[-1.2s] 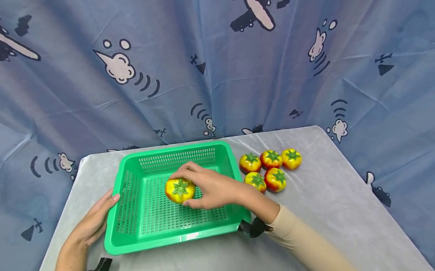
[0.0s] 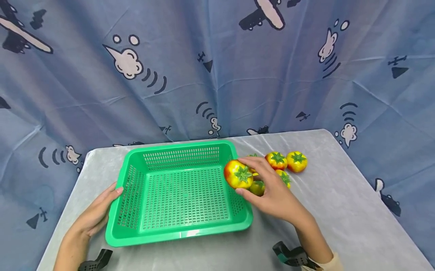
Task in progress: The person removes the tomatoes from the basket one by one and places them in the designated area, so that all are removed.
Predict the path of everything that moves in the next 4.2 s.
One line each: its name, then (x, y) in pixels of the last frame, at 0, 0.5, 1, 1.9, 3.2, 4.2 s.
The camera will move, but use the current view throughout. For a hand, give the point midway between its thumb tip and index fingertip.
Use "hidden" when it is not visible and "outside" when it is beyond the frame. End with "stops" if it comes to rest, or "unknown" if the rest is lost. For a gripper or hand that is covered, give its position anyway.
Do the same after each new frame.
yellow-red tomato: (239, 175) (259, 165) (267, 163) (281, 163) (301, 174) (302, 181)
right hand: (244, 174) (265, 165) (271, 162) (286, 162) (305, 172) (306, 180)

